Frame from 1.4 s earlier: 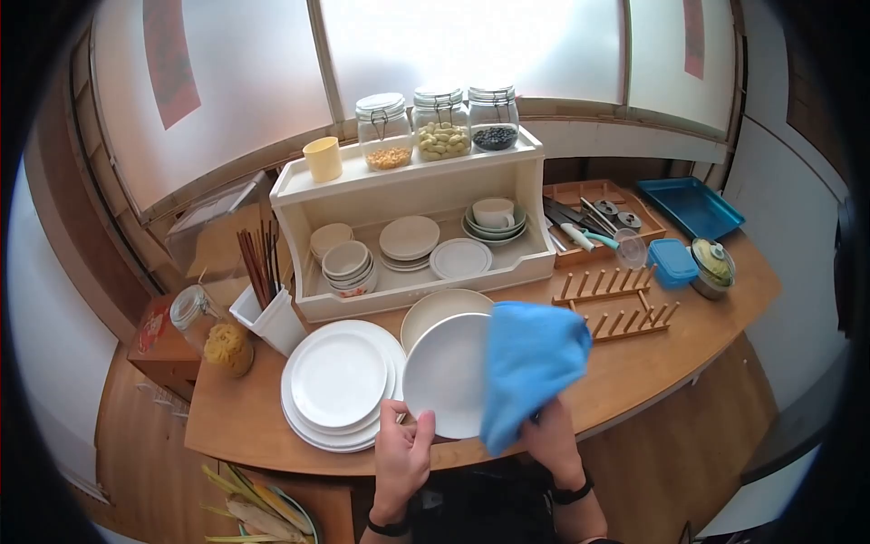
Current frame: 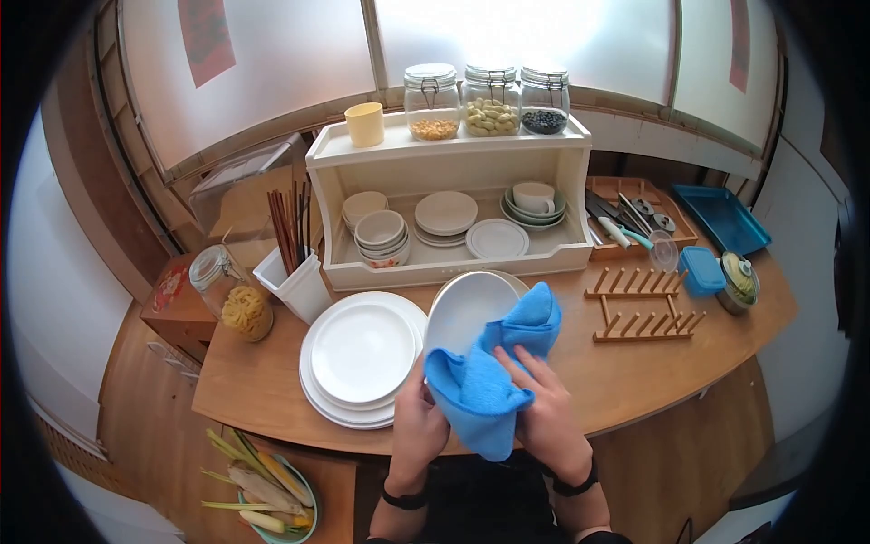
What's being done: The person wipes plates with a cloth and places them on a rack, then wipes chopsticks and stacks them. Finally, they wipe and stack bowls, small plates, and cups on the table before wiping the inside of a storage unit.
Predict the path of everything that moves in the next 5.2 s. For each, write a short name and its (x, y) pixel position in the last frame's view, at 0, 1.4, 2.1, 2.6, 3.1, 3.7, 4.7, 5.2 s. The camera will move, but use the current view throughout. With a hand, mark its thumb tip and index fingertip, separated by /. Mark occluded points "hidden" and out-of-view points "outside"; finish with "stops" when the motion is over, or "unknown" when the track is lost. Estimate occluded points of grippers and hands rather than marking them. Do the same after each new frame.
blue cloth: (492, 374) (529, 370) (567, 400) (540, 397) (549, 392) stops
small off-white plate: (476, 333) (484, 343) (495, 395) (432, 361) (547, 377) (646, 267) (613, 291) (617, 291)
left hand: (461, 383)/(450, 354) (470, 394)/(453, 354) (461, 404)/(466, 390) (411, 389)/(423, 382) (518, 403)/(516, 387) (553, 443)/(556, 402) (543, 439)/(546, 396) (370, 389)/(358, 372)
right hand: (513, 399)/(501, 376) (558, 390)/(554, 362) (554, 424)/(566, 392) (556, 421)/(555, 383) (585, 374)/(579, 352) (665, 259)/(666, 256) (620, 285)/(631, 278) (627, 291)/(637, 280)

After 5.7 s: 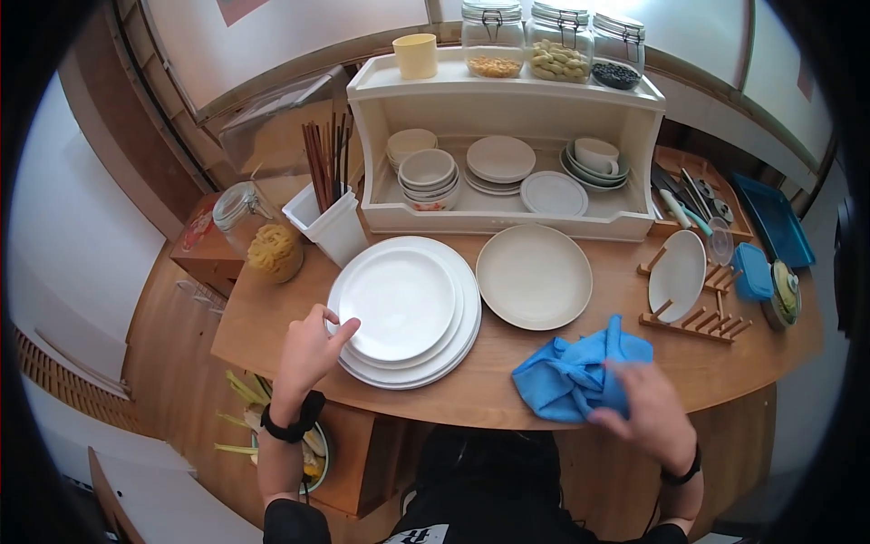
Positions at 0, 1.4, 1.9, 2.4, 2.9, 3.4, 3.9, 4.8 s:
blue cloth: (578, 373) (574, 329) (626, 381) (649, 357) (614, 345) (635, 352) (583, 395) (608, 355)
white plate with narrow rim: (397, 305) (531, 387) (584, 329) (587, 383) (541, 356) (584, 384) (536, 399) (480, 351)
left hand: (356, 325)/(334, 324) (511, 397)/(496, 336) (527, 385)/(503, 326) (479, 415)/(540, 360) (518, 405)/(522, 352) (527, 415)/(534, 378) (499, 405)/(518, 368) (445, 383)/(441, 344)
right hand: (598, 414)/(615, 361) (533, 402)/(527, 368) (614, 378)/(622, 344) (628, 407)/(649, 390) (579, 435)/(607, 381) (619, 429)/(645, 374) (574, 433)/(581, 390) (583, 417)/(595, 386)

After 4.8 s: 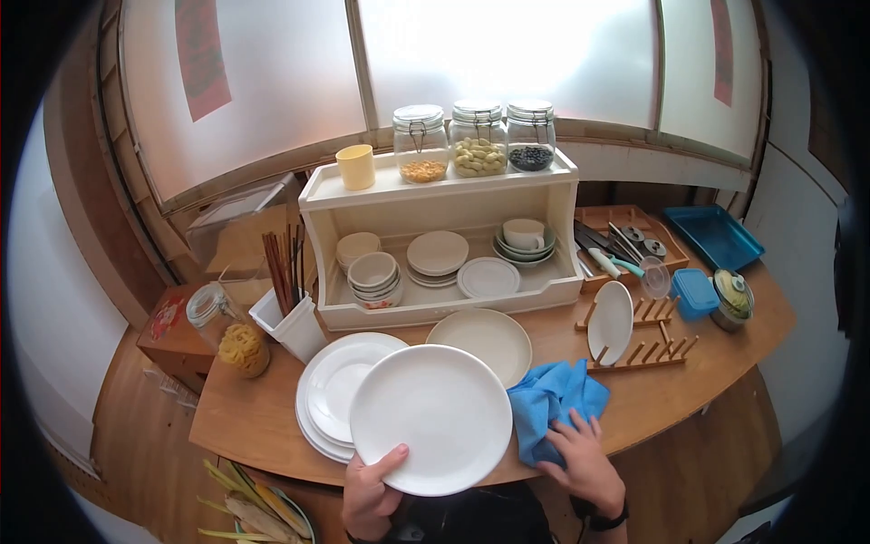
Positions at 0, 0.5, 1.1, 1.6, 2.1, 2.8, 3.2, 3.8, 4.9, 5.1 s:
white plate with narrow rim: (431, 419) (594, 413) (668, 307) (634, 304) (617, 314) (612, 321) stops
white plate with wide rim: (353, 386) (353, 386) (353, 386) (353, 386) (353, 386) (353, 386) (353, 386) (359, 391) (341, 404) (336, 399)
left hand: (406, 448)/(398, 418) (538, 450)/(525, 411) (520, 469)/(512, 431) (476, 460)/(472, 432) (464, 457)/(460, 431) (451, 466)/(451, 442) (304, 421)/(305, 435) (342, 419)/(314, 419) (306, 410)/(297, 405) (305, 420)/(291, 405)
right hand: (542, 461)/(546, 433) (637, 419)/(626, 409) (691, 309)/(690, 305) (653, 307)/(654, 301) (627, 316)/(631, 314) (609, 335)/(623, 322) (621, 376)/(641, 363) (536, 454)/(549, 430) (533, 446)/(532, 434) (550, 428)/(550, 418)

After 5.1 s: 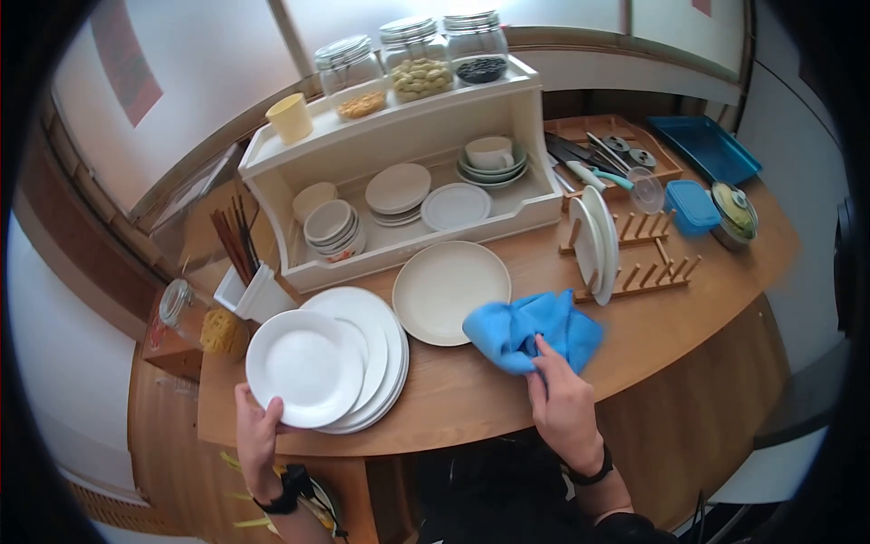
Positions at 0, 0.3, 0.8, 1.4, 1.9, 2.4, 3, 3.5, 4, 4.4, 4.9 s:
blue cloth: (533, 333) (484, 361) (519, 339) (536, 370) (488, 375) (556, 363) (514, 373) (498, 370) stops
white plate with wide rim: (304, 369) (371, 371) (417, 364) (454, 410) (429, 383) (404, 354) (381, 359) (346, 359) (642, 325) (678, 224) (629, 228)
left hand: (277, 397)/(264, 384) (344, 418)/(316, 385) (388, 413)/(363, 383) (422, 425)/(420, 402) (456, 431)/(443, 406) (404, 409)/(407, 380) (382, 411)/(388, 385) (358, 423)/(363, 394) (531, 444)/(512, 385) (516, 457)/(511, 402) (498, 450)/(491, 399)
right hand: (534, 376)/(533, 365) (452, 430)/(445, 417) (480, 391)/(501, 347) (523, 399)/(529, 369) (447, 448)/(457, 394) (498, 393)/(509, 354) (507, 419)/(501, 395) (562, 418)/(574, 410) (691, 367)/(689, 350) (707, 232)/(706, 214) (654, 232)/(653, 223)

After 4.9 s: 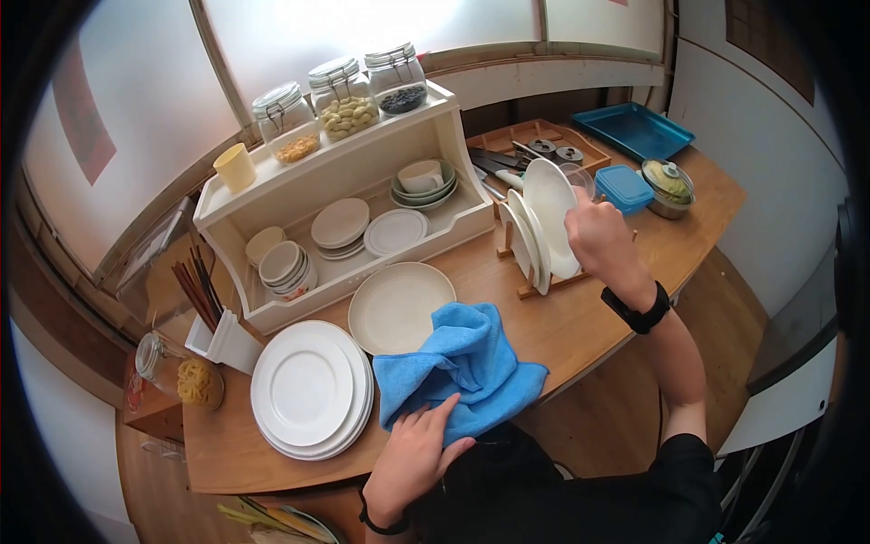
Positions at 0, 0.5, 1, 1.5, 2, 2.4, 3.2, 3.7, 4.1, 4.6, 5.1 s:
blue cloth: (459, 371) (459, 371) (459, 371) (459, 371) (459, 371) (459, 371) (463, 369) (464, 369) (465, 367) (461, 331) (469, 399)
white plate with wide rim: (553, 218) (538, 219) (531, 224) (534, 233) stops
larger white plate with wide rim: (306, 389) (306, 389) (306, 389) (306, 389) (306, 389) (306, 389) (302, 394) (300, 395) (294, 399) (302, 400) (413, 389)
left hand: (471, 443)/(453, 396) (466, 442)/(447, 397) (464, 440)/(445, 397) (464, 437)/(445, 395) (448, 444)/(436, 409) (269, 419)/(266, 433) (278, 428)/(268, 435) (280, 422)/(260, 429) (270, 423)/(257, 426) (289, 433)/(264, 430) (387, 427)/(358, 424)
right hand: (575, 215)/(574, 208) (553, 218)/(554, 204) (528, 214)/(536, 206) (536, 226)/(537, 206) (528, 255)/(547, 219) (456, 450)/(438, 418) (481, 417)/(464, 399) (485, 414)/(464, 399) (484, 413)/(465, 398) (460, 416)/(453, 390) (447, 430)/(436, 398)

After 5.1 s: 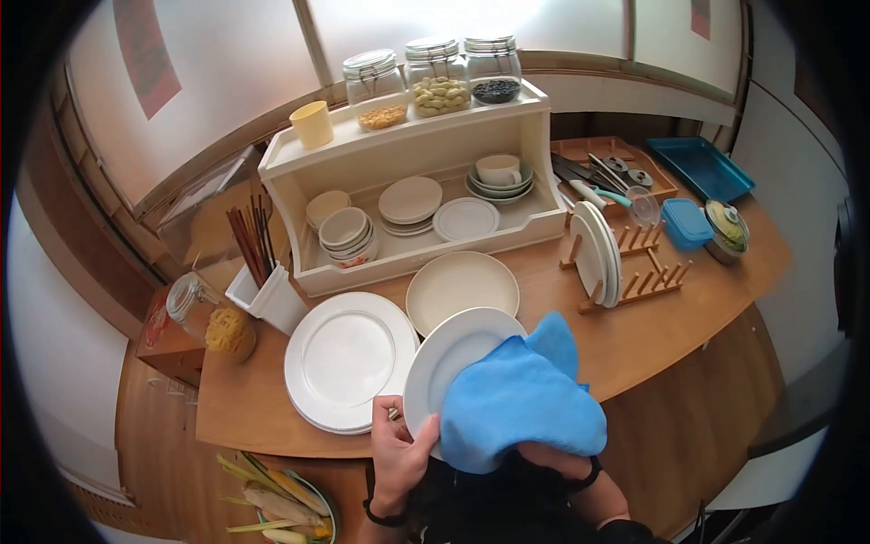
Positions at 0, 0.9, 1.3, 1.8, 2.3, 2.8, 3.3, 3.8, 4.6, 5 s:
blue cloth: (521, 401) (554, 402) (576, 384) (553, 421) (572, 415) (558, 393) (575, 371) (559, 365) (567, 372) (567, 372)
larger white plate with wide rim: (469, 381) (497, 380) (487, 410) (524, 369) (525, 363) (510, 412) (446, 405) (413, 375) (651, 312) (680, 211)
left hand: (438, 416)/(407, 407) (450, 416)/(426, 387) (403, 424)/(440, 391) (513, 448)/(523, 406) (488, 440)/(521, 409) (445, 435)/(439, 417) (382, 438)/(375, 426) (373, 420)/(348, 391) (467, 408)/(461, 379) (370, 425)/(369, 431)
right hand: (496, 428)/(493, 394) (544, 391)/(552, 358) (562, 420)/(575, 383) (534, 445)/(539, 400) (579, 386)/(580, 354) (559, 400)/(572, 391) (536, 378)/(531, 355) (543, 349)/(548, 324) (724, 346)/(741, 315) (714, 214)/(717, 198)

